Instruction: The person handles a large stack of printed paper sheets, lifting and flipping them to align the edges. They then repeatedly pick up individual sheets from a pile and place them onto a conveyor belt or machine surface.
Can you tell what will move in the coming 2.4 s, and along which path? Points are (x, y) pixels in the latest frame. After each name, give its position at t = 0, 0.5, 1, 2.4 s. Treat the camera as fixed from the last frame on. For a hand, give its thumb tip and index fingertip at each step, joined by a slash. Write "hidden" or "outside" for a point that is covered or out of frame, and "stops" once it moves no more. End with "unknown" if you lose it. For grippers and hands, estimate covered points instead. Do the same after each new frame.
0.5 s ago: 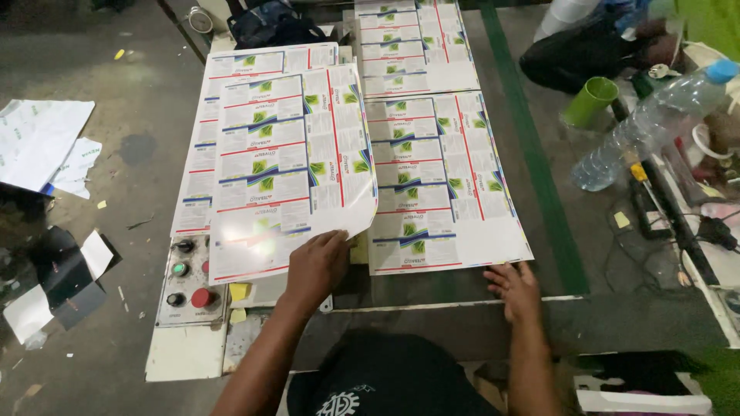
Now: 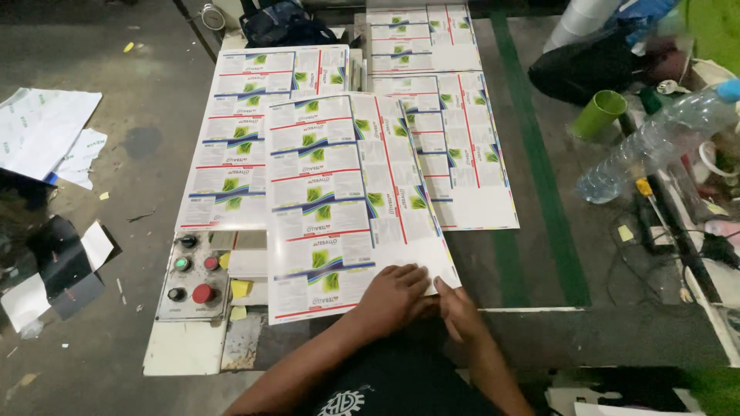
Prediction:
printed paper sheet: (354, 202) (427, 206) (459, 222) (446, 147)
printed paper sheet: (261, 133) (261, 133) (271, 137) (351, 202)
left hand: (428, 301)/(421, 282) (330, 230)/(326, 213) (312, 231)/(312, 216) (424, 298)/(424, 277)
right hand: (437, 283)/(423, 291) (505, 289)/(500, 284) (531, 313)/(529, 306) (446, 292)/(438, 286)

